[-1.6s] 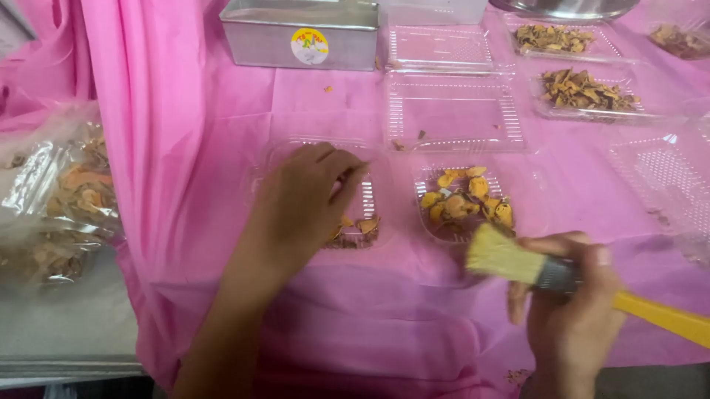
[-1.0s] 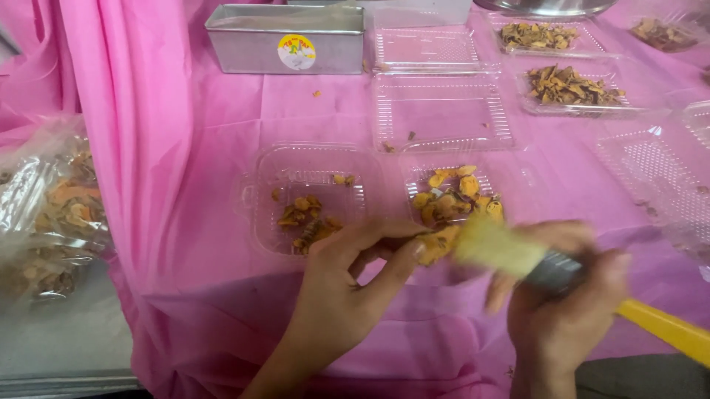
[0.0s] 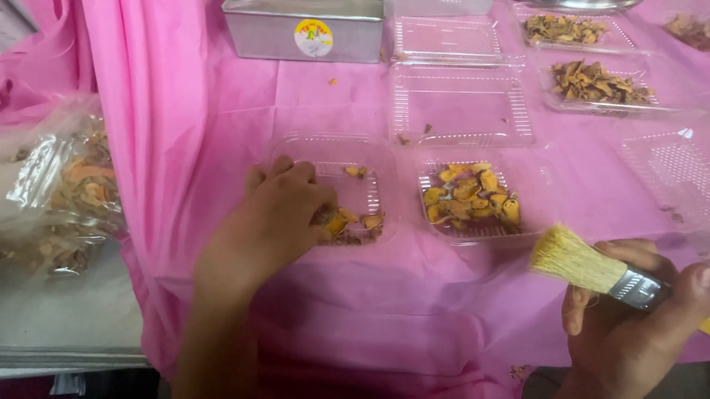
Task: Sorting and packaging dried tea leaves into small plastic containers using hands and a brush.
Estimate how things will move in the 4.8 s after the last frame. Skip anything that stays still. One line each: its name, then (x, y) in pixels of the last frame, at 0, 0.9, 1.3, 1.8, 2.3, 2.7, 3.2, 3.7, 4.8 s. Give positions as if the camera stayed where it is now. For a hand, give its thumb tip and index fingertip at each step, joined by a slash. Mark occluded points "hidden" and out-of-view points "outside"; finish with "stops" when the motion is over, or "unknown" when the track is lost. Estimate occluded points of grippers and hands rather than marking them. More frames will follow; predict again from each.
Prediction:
yellow-handled paintbrush: (643, 292) (518, 324) (610, 318) (669, 321) (600, 297) (585, 288) (557, 312) (607, 321) (622, 294)
dried orange slice: (331, 223) (423, 235) (473, 265) hidden hidden hidden hidden hidden hidden
dried orange slice: hidden hidden hidden hidden hidden hidden (466, 230) (496, 243) hidden
left hand: (310, 221)/(322, 225) (424, 240)/(427, 237) (461, 262)/(463, 267) (499, 178)/(473, 118) (377, 235)/(372, 220) (348, 210)/(351, 217) (444, 224)/(465, 223) (476, 248)/(494, 237) (321, 217)/(325, 226)
right hand: (703, 272)/(600, 256) (541, 295)/(481, 273) (659, 299)/(541, 265) outside/(610, 283) (626, 264)/(546, 264) (604, 251)/(527, 257) (577, 289)/(488, 259) (655, 322)/(561, 268) (702, 303)/(603, 262)

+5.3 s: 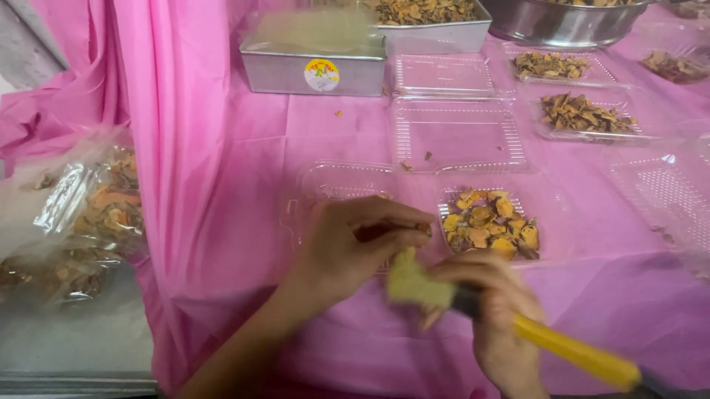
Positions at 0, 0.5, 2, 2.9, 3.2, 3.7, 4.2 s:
yellow-handled paintbrush: (510, 321) (611, 333) (559, 323) (698, 332) (702, 343) (589, 391) (563, 395)
dried orange slice: (422, 231) (511, 242) hidden hidden hidden hidden hidden
small dried brown piece: hidden hidden hidden (384, 371) (430, 367) (509, 361) hidden
left hand: (426, 234)/(430, 223) (530, 219)/(535, 204) (443, 255)/(450, 236) (533, 201)/(471, 247) (388, 386)/(381, 381) (498, 361)/(501, 353) (516, 256)/(542, 253)
right hand: (499, 296)/(440, 278) (638, 295)/(533, 286) (567, 283)/(498, 267) outside/(697, 293) outside/(702, 312) outside/(579, 366) outside/(562, 365)

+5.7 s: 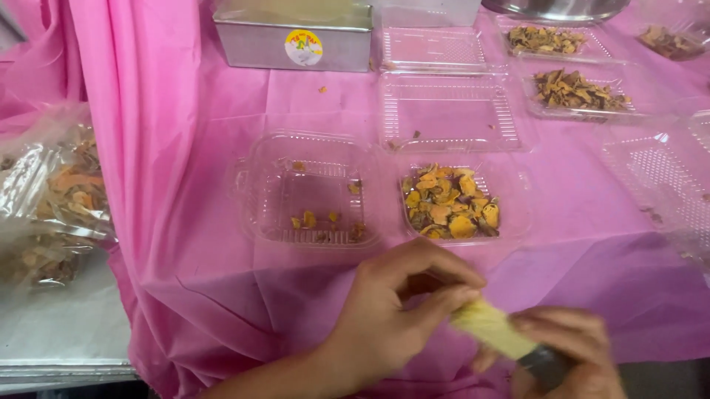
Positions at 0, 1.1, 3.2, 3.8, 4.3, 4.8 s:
yellow-handled paintbrush: (532, 355) (532, 334) hidden hidden (653, 164) (613, 147)
small clear zip bag: hidden hidden hidden outside (380, 10) (446, 214)
left hand: (473, 288)/(477, 284) (293, 207)/(300, 225) outside outside/(316, 10) (348, 19)/outside (421, 255)/(420, 182)
right hand: (525, 350)/(525, 340) (570, 319)/(507, 299) unknown

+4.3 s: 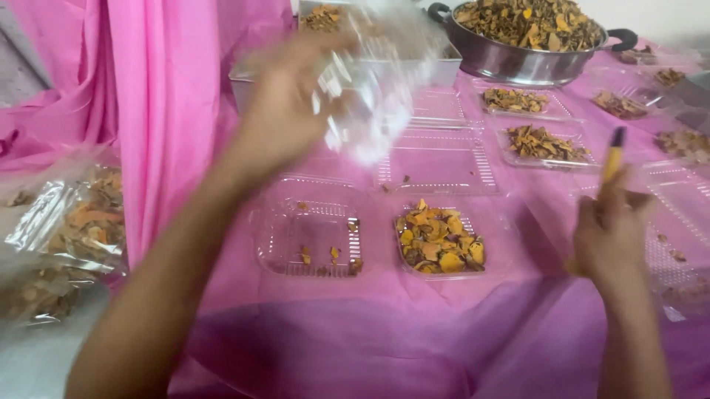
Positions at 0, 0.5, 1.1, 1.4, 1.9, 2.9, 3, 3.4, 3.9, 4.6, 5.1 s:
yellow-handled paintbrush: (599, 205) (556, 192) stops
small clear zip bag: (372, 83) (428, 245) (435, 251) (446, 259) (431, 260) (427, 258) (423, 259) (367, 186) (360, 187) (399, 194) (411, 189)
bunch of dried orange slices: (438, 238) (438, 238) (438, 238) (438, 238) (438, 238) (438, 238) (438, 238) (438, 238) (427, 234) (455, 189) (468, 183)
left hand: (346, 88)/(352, 38) (409, 282)/(406, 219) (419, 295)/(422, 239) (414, 297)/(428, 250) (396, 278)/(367, 249) (341, 275)/(351, 269) (331, 271)/(337, 272) (467, 208)/(484, 175) (393, 204)/(402, 159) (427, 219)/(431, 158) (452, 212)/(450, 168)
right hand: (590, 207)/(622, 162) (545, 181)/(526, 171) (489, 240)/(488, 206) (483, 250)/(490, 227) (499, 259)/(505, 257) (507, 275)/(495, 284) (509, 285)/(496, 290) (489, 213)/(488, 236) (423, 271)/(413, 219) (465, 199)/(444, 179) (463, 192)/(461, 165)

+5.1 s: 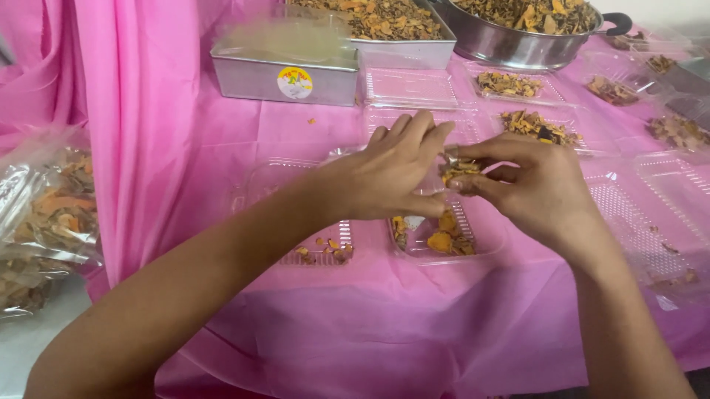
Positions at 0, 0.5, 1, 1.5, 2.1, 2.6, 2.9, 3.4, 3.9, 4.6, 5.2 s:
small clear zip bag: (399, 177) (406, 180) (411, 168) (387, 171) (373, 187) (373, 177) (371, 180) (385, 191) (380, 196) (381, 193) (397, 176)
bunch of dried orange slices: (459, 172) (453, 174) (439, 172) (382, 177) (370, 195) (367, 188) hidden hidden hidden hidden hidden
bunch of dried orange slices: hidden hidden hidden hidden (396, 222) (444, 169) (409, 175) (376, 197) hidden hidden hidden
bunch of dried orange slices: hidden hidden hidden hidden hidden (431, 229) (431, 229) (431, 229) (413, 232) (421, 216) (406, 179)
left hand: (442, 202)/(441, 155) (454, 208)/(461, 105) (432, 196)/(431, 156) (392, 196)/(397, 137) (366, 212)/(383, 157) (371, 200)/(380, 150) (396, 206)/(394, 143) (390, 215)/(383, 164) (384, 224)/(377, 169) (387, 219)/(384, 161) (432, 205)/(410, 127)
right hand: (454, 181)/(452, 153) (451, 180)/(442, 152) (456, 173)/(459, 147) (416, 220)/(417, 189) (391, 243)/(396, 224) (435, 180)/(429, 159) (411, 177)/(410, 164) (436, 188)/(427, 171) (419, 251)/(414, 224) (414, 230)/(413, 216) (426, 159)/(426, 147)

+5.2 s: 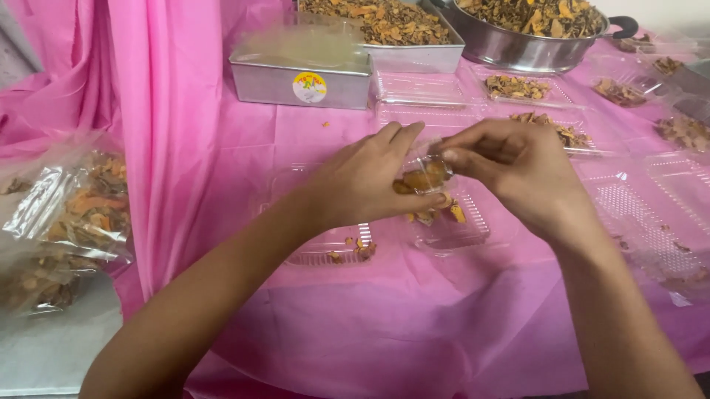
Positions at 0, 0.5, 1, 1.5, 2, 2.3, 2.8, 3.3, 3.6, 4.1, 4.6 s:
small clear zip bag: (413, 175) (393, 194) (394, 199) (392, 196) (395, 180) (403, 179) (412, 158) (422, 213) (429, 187) (443, 192) (445, 197)
bunch of dried orange slices: hidden hidden hidden hidden hidden hidden hidden (410, 254) (411, 221) hidden hidden
bunch of dried orange slices: (424, 177) (389, 197) (387, 201) (386, 200) (393, 185) (399, 186) hidden hidden hidden hidden hidden
bunch of dried orange slices: (442, 212) (442, 212) (419, 232) (428, 228) (428, 174) (457, 157) (422, 142) hidden hidden hidden hidden
left hand: (448, 203)/(424, 128) (404, 223)/(398, 159) (395, 224)/(397, 166) (397, 224)/(395, 165) (416, 204)/(401, 141) (429, 207)/(414, 133) (432, 186)/(425, 110) (444, 174)/(473, 164) (455, 150)/(441, 161) (470, 169)/(452, 183) (459, 160)/(461, 187)
right hand: (442, 159)/(442, 147) (449, 211)/(445, 188) (418, 255)/(426, 230) (429, 230)/(426, 220) (424, 175)/(415, 155) (450, 160)/(447, 138) (493, 154)/(483, 151) (485, 177)/(479, 156) (479, 160)/(505, 119) (480, 179)/(479, 185) (459, 194)/(466, 199)

